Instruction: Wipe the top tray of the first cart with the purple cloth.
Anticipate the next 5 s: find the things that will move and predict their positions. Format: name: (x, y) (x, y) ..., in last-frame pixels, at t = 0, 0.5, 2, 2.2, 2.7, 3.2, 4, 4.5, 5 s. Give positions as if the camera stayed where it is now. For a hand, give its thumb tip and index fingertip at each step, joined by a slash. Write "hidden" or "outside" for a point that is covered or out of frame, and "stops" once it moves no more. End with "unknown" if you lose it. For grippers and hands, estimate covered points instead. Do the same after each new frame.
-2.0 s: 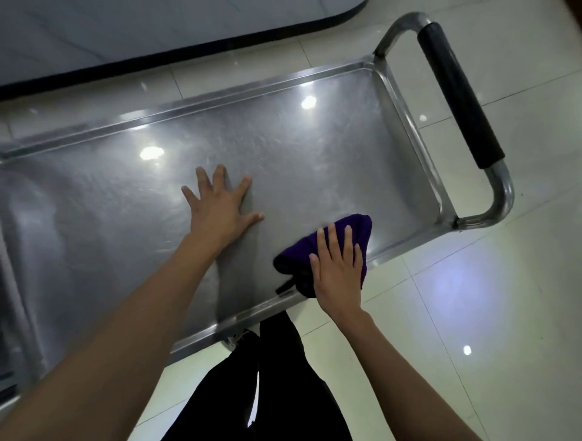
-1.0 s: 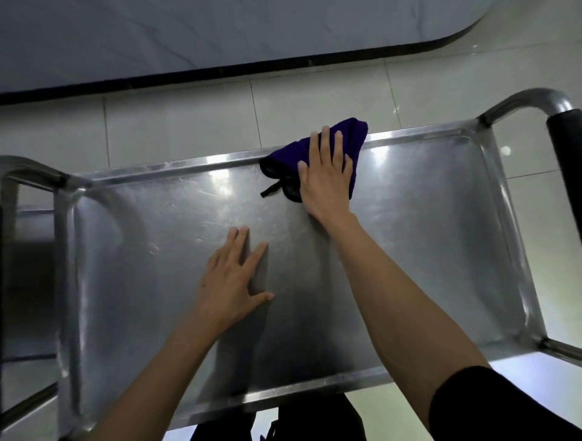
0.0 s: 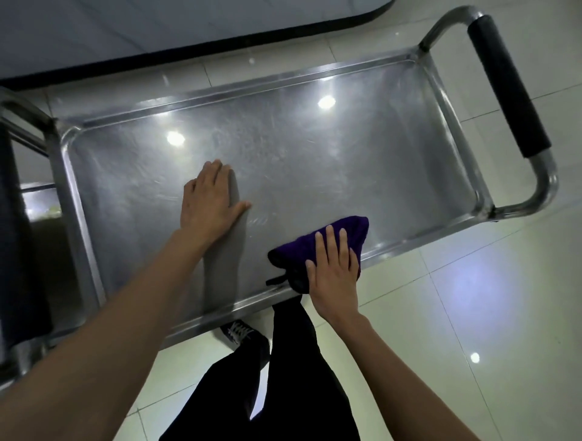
purple cloth: (321, 253) (279, 153) (269, 274) (262, 258) (199, 130) (181, 132) (222, 306) (210, 277) (205, 270)
left hand: (250, 201)/(225, 167) (241, 197)/(213, 165) (203, 231)/(174, 197) (198, 230)/(176, 197) (191, 236)/(164, 207) (176, 244)/(151, 211) (161, 266)/(153, 233) (146, 255)/(154, 236) (145, 256)/(150, 237)
right hand: (315, 258)/(323, 235) (269, 158)/(277, 136) (264, 287)/(265, 262) (259, 267)/(258, 246) (189, 133)/(190, 116) (174, 141)/(172, 123) (218, 327)/(217, 296) (195, 285)/(195, 258) (198, 272)/(189, 250)

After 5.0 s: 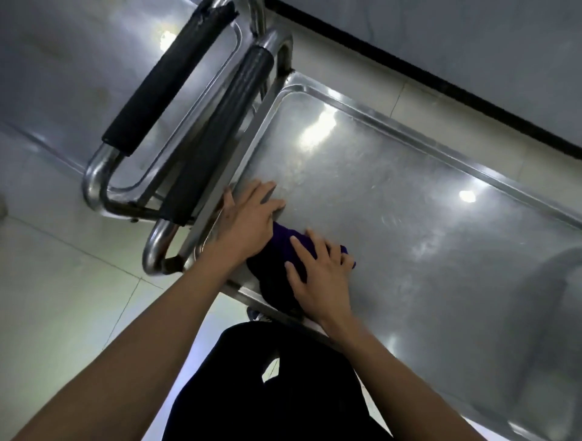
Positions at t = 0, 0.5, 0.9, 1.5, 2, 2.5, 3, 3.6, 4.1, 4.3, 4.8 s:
purple cloth: (296, 266) (288, 261) (288, 258) (311, 215) (343, 124) (268, 189) (222, 241) (288, 122) (320, 109) (341, 148) (363, 267)
left hand: (266, 215)/(280, 204) (247, 261)/(246, 234) (265, 299)/(252, 279) (303, 276)/(279, 260) (299, 285)/(278, 263) (300, 282)/(277, 261) (298, 287)/(271, 264) (309, 274)/(280, 256) (320, 263)/(284, 246) (320, 263)/(285, 244) (308, 279)/(285, 245)
right hand: (291, 263)/(297, 239) (284, 284)/(272, 259) (286, 273)/(269, 251) (318, 219)/(300, 204) (349, 117)/(338, 101) (264, 200)/(253, 179) (223, 245)/(201, 233) (292, 116)/(281, 98) (325, 104)/(319, 86) (345, 149)/(340, 128) (349, 287)/(360, 250)

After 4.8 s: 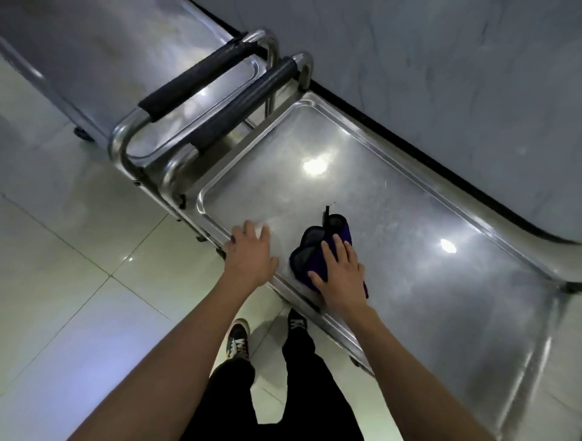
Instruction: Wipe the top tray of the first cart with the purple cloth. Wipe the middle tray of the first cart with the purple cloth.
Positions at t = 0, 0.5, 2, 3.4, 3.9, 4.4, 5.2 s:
purple cloth: (326, 256) (352, 319) (290, 415) (328, 316) (326, 305) (326, 302) (370, 340)
left hand: (277, 257)/(262, 227) (290, 295)/(291, 278) (226, 383)/(234, 363) (301, 314)/(306, 308) (300, 315)/(305, 306) (297, 315)/(303, 306) (327, 332)/(322, 329)
right hand: (312, 272)/(326, 243) (350, 335)/(362, 307) (286, 426)/(306, 406) (333, 312)/(342, 307) (322, 310)/(329, 297) (321, 305)/(326, 290) (366, 340)/(377, 328)

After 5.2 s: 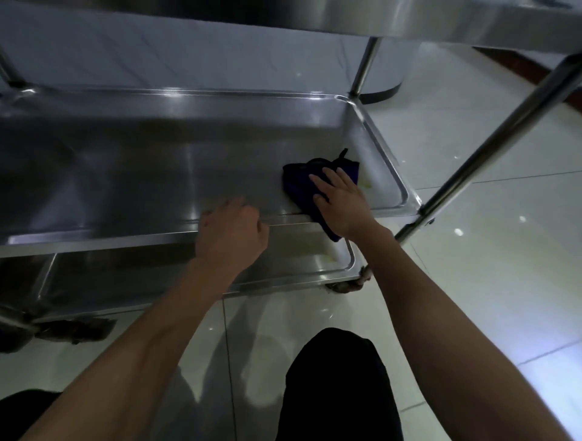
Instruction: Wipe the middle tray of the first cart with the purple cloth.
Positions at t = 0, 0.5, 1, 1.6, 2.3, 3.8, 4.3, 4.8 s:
purple cloth: (322, 192) (381, 190) (301, 190) (191, 191) (304, 189) (181, 161) (256, 159) (343, 153)
left hand: (257, 219)/(250, 228) (262, 228)/(254, 231) (186, 233)/(188, 227) (159, 256)/(165, 231) (254, 210)/(249, 216) (185, 207)/(186, 203) (223, 188)/(221, 186) (236, 195)/(235, 198)
right hand: (317, 194)/(315, 173) (371, 191)/(368, 173) (292, 195)/(288, 171) (182, 200)/(173, 176) (305, 195)/(301, 172) (180, 166)/(165, 151) (258, 163)/(250, 145) (343, 157)/(340, 137)

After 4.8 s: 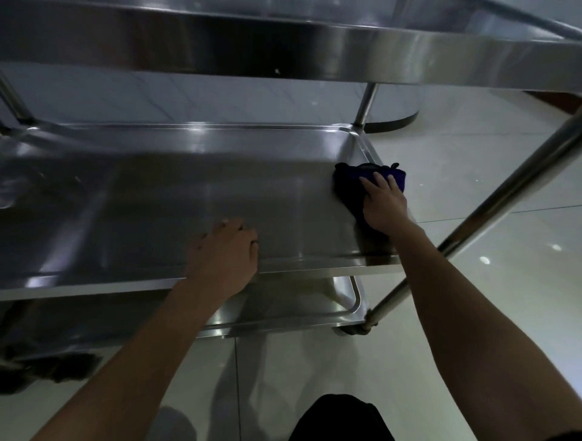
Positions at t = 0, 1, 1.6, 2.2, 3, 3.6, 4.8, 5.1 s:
purple cloth: (368, 192) (307, 227) (335, 225) (274, 238) (169, 252) outside (262, 238) (254, 233)
left hand: (254, 241)/(252, 243) (206, 291)/(220, 279) (267, 271)/(282, 261) (83, 323)/(94, 295) outside outside (177, 273)/(177, 272) (170, 276)/(171, 270)
right hand: (368, 197)/(364, 175) (314, 235)/(302, 212) (339, 235)/(328, 212) (271, 248)/(267, 223) (156, 259)/(154, 234) outside (252, 243)/(251, 221) (239, 238)/(234, 214)

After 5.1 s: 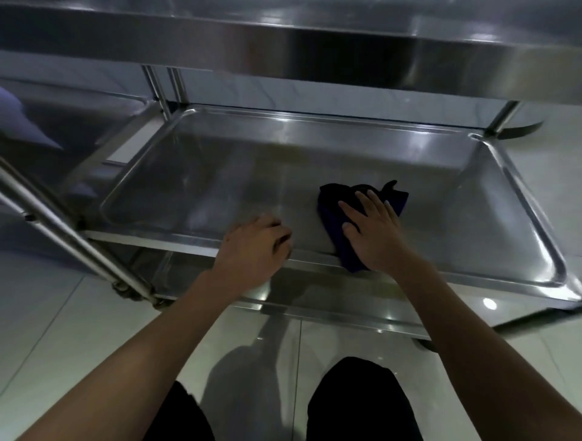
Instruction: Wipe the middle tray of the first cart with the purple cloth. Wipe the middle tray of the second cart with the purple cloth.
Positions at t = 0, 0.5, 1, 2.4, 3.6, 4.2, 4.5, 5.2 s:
purple cloth: (359, 220) (262, 192) (208, 178) (378, 203) (396, 263) hidden hidden hidden
left hand: (288, 241)/(286, 236) (192, 223)/(185, 220) (181, 225)/(173, 212) (312, 248)/(287, 240) (328, 259)/(329, 252) unknown
right hand: (346, 222)/(343, 199) (251, 195)/(243, 174) (199, 185)/(187, 167) (363, 205)/(358, 187) (398, 260)/(408, 246) unknown

